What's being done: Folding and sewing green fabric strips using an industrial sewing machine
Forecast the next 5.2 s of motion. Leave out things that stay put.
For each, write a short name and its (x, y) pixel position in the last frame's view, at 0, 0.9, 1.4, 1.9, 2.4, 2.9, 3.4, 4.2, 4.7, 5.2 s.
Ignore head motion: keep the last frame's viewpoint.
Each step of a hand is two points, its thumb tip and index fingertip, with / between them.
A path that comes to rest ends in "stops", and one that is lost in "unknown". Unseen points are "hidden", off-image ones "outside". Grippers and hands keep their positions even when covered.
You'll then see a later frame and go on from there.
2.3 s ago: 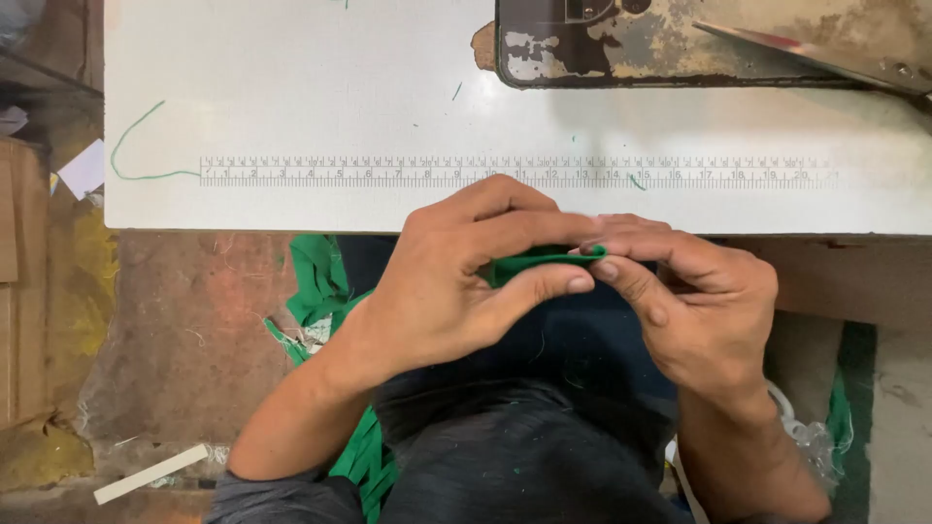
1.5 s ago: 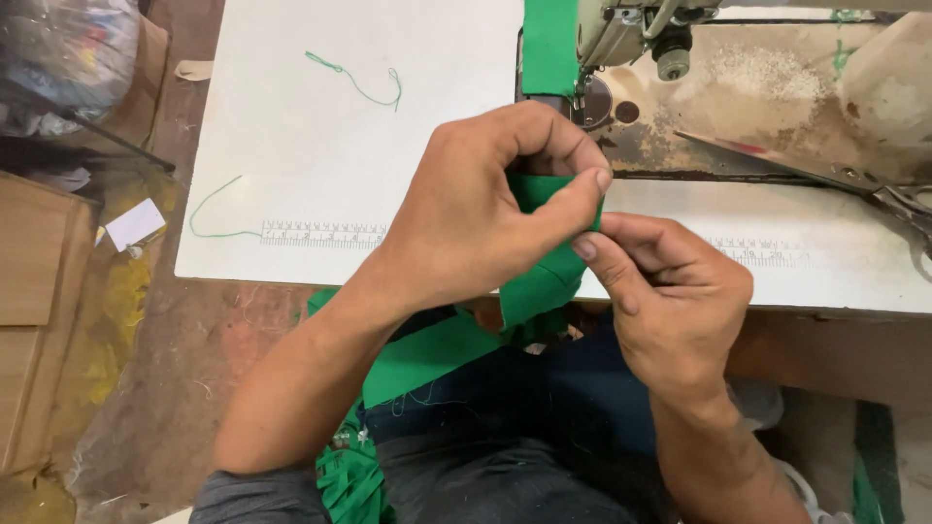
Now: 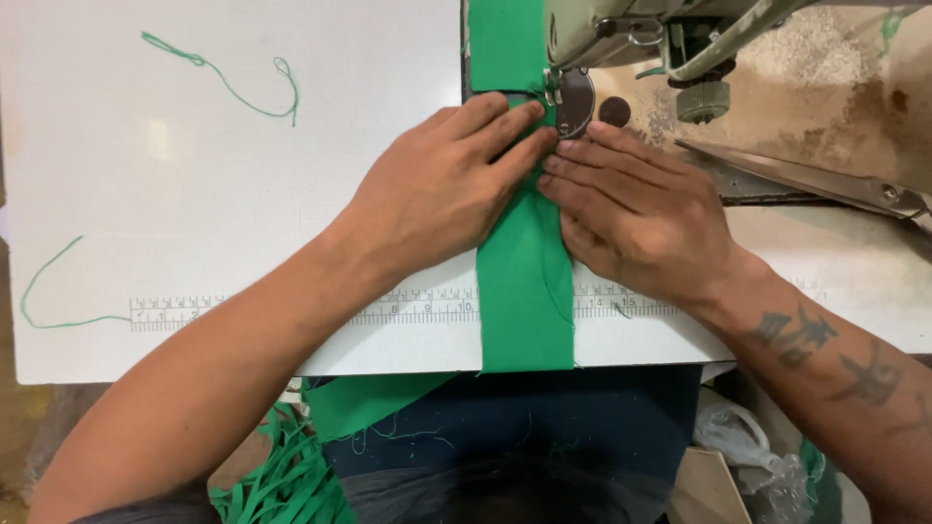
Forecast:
green fabric strip: (524, 269) (525, 260) (516, 222) (516, 362) (528, 465) (523, 373) (526, 298) (518, 251) (521, 219) (515, 217)
left hand: (524, 167)/(544, 128) (533, 168)/(554, 121) (536, 453)/(546, 354) (522, 402)/(563, 446) outside (491, 511)/outside (530, 313)/(566, 260) (520, 246)/(532, 201) (511, 108)/(545, 51) (536, 176)/(547, 29)
right hand: (549, 203)/(539, 182) (557, 207)/(538, 177) (519, 414)/(534, 345) (543, 523)/outside (610, 386)/(601, 377) (555, 430)/(556, 369) (570, 381)/(561, 365) (558, 321)/(549, 301) (555, 216)/(542, 204) (598, 279)/(584, 216)

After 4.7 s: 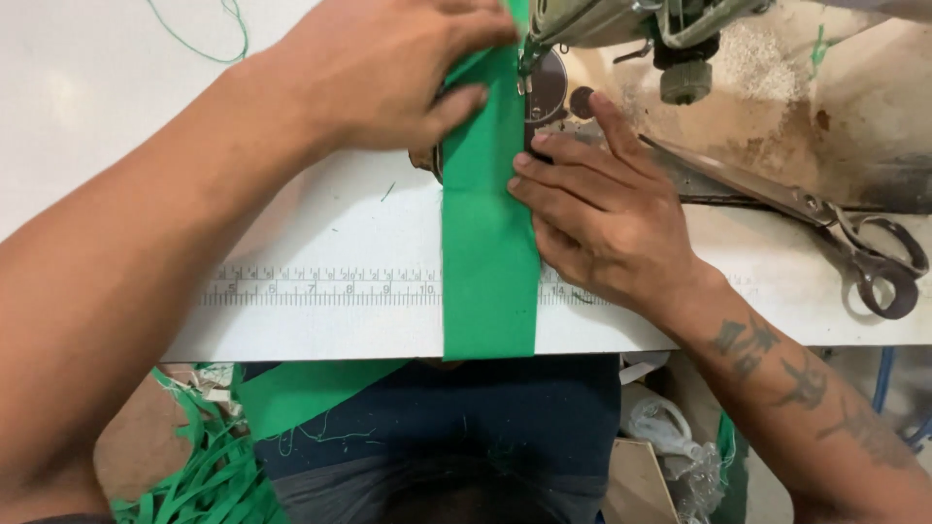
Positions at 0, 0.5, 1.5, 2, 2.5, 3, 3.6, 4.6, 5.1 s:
green fabric strip: (488, 204) (484, 200) (513, 369) (498, 292) (502, 263) (495, 258) (496, 225) (488, 193) (483, 219)
left hand: (483, 87)/(521, 32) (507, 159)/(528, 3) outside (470, 493)/(536, 454) (496, 297)/(536, 224) (501, 297)/(524, 229) (502, 275)/(513, 198) (513, 49)/outside (404, 333)/(527, 358)
right hand: (524, 201)/(512, 188) (565, 265)/(555, 200) (591, 399)/(566, 365) (542, 394)/(526, 347) (565, 379)/(532, 354) (541, 371)/(518, 353) (540, 338)/(520, 318) (535, 209)/(501, 160) (490, 385)/(496, 365)

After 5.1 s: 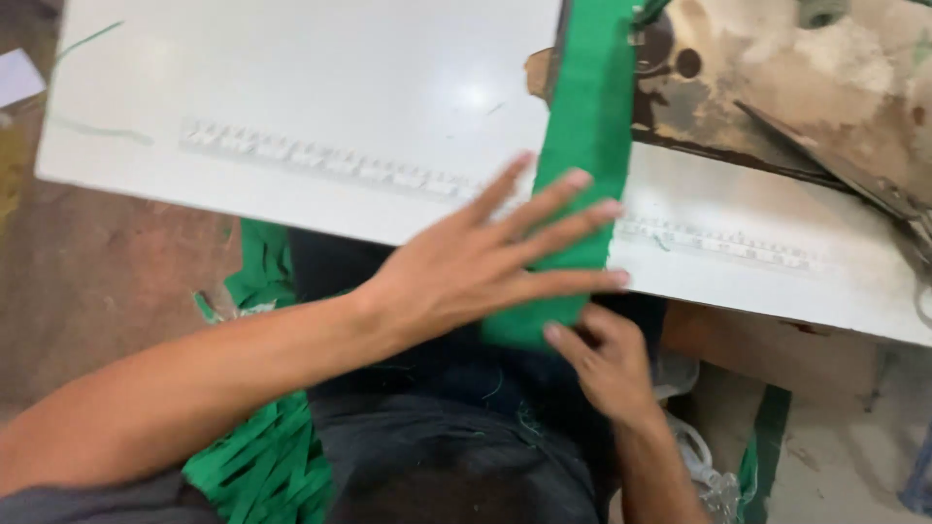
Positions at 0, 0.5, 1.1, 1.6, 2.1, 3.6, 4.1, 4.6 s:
green fabric strip: (582, 160) (641, 233) (594, 248) (590, 235) (594, 210) (584, 223) (670, 228) (592, 222)
left hand: (491, 255)/(622, 273) (741, 460)/(718, 450) (620, 229)/(649, 167) (597, 209)/(631, 150) (596, 194)/(621, 138) (597, 331)/(640, 330) (767, 417)/(751, 414) (605, 208)/(631, 162)
right hand: (551, 331)/(559, 315) (685, 244)/(674, 216) (643, 277)/(615, 253) (639, 282)/(621, 262) (628, 272)/(621, 250) (570, 386)/(579, 394) (706, 247)/(686, 215) (630, 270)/(615, 256)

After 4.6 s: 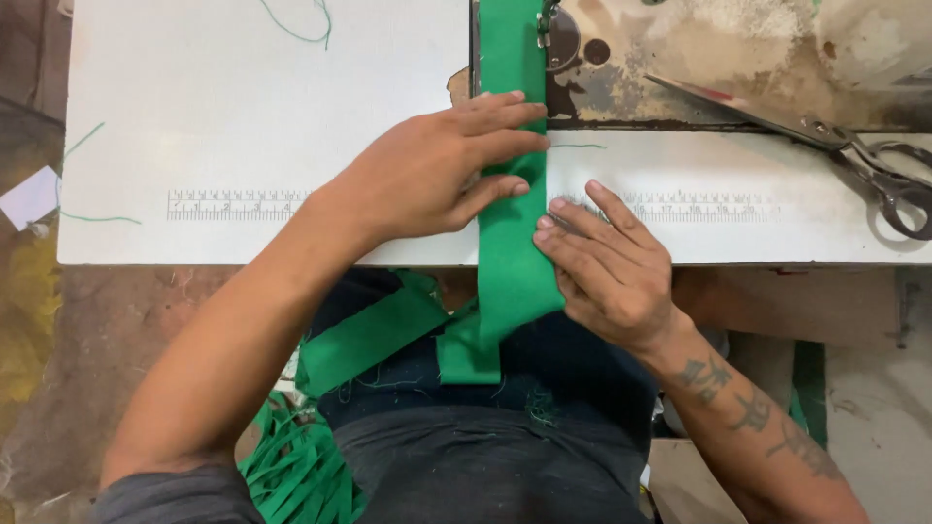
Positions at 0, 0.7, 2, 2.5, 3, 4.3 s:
green fabric strip: (513, 211) (515, 176) (506, 157) (509, 170) (517, 191) (518, 163)
left hand: (521, 196)/(539, 151) (509, 196)/(528, 153) (503, 19)/outside (437, 307)/(529, 236) (587, 355)/(584, 344) (521, 195)/(529, 149)
right hand: (553, 246)/(536, 237) (567, 266)/(539, 241) (547, 131)/(521, 78) (515, 325)/(525, 286) (599, 180)/(601, 156) (557, 246)/(541, 230)

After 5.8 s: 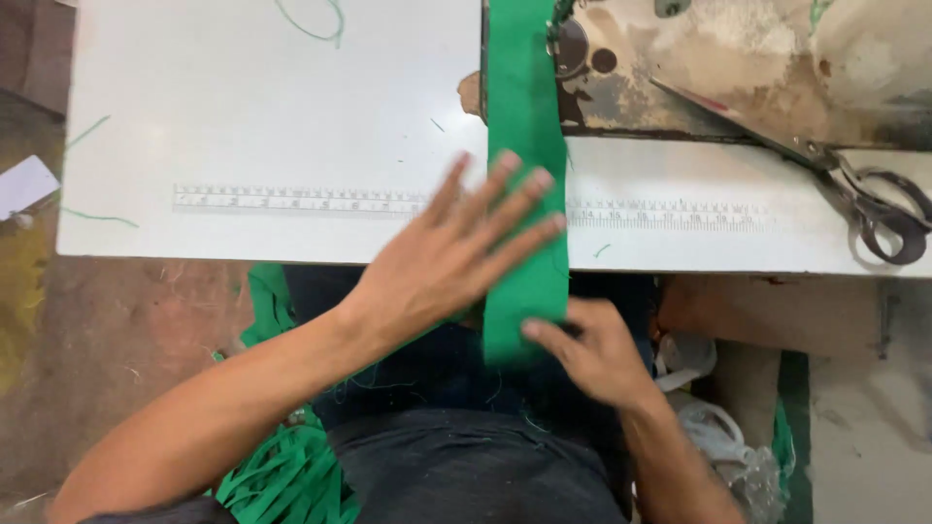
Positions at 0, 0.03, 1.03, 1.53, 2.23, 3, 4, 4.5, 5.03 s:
green fabric strip: (526, 182) (526, 196) (602, 226) (536, 188) (535, 131) (531, 110) (592, 24) (533, 140) (537, 143)
left hand: (474, 234)/(569, 226) (504, 254)/(581, 250) (581, 270)/(672, 317) (535, 194)/(551, 161) (532, 119)/(542, 79) (572, 324)/(574, 191) unknown
right hand: (524, 325)/(525, 316) (528, 344)/(537, 347) (627, 168)/(611, 135) (558, 261)/(551, 250) (568, 167)/(551, 165) (558, 143)/(545, 129) outside (556, 267)/(553, 250) (567, 252)/(570, 242)

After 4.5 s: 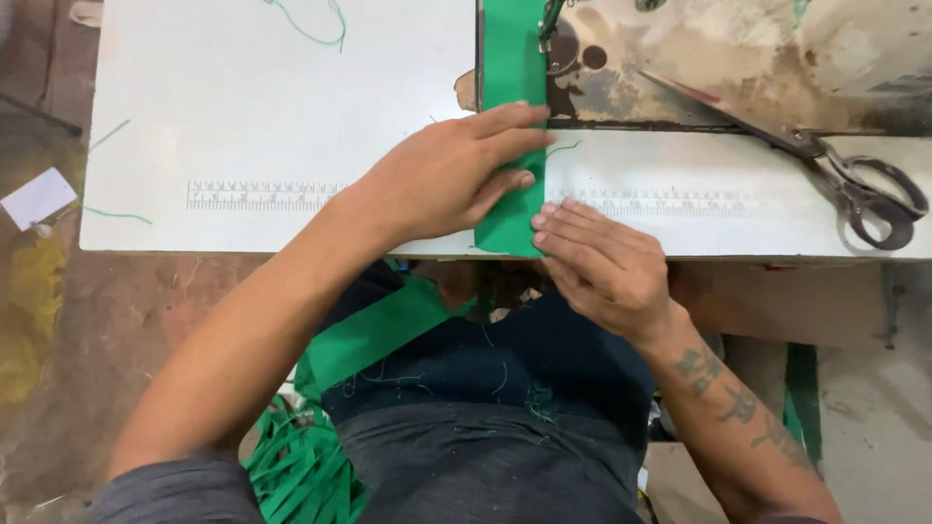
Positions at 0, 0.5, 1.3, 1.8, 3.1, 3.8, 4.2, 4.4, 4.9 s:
green fabric strip: (513, 131) (517, 134) (517, 108) (514, 77) outside stops
green fabric strip: (376, 332) (376, 332) (376, 332) (376, 332) (376, 332) (299, 316) (320, 251) (494, 240) (548, 187)
left hand: (529, 185)/(546, 146) (525, 188)/(544, 150) (527, 216)/(527, 181) (523, 179)/(531, 135) unknown
right hand: (538, 252)/(535, 235) (547, 236)/(551, 227) (535, 240)/(543, 226) (523, 221)/(534, 187) (586, 167)/(595, 118) (438, 286)/(441, 276) (445, 360)/(453, 261) (514, 336)/(513, 319) (618, 212)/(642, 190)

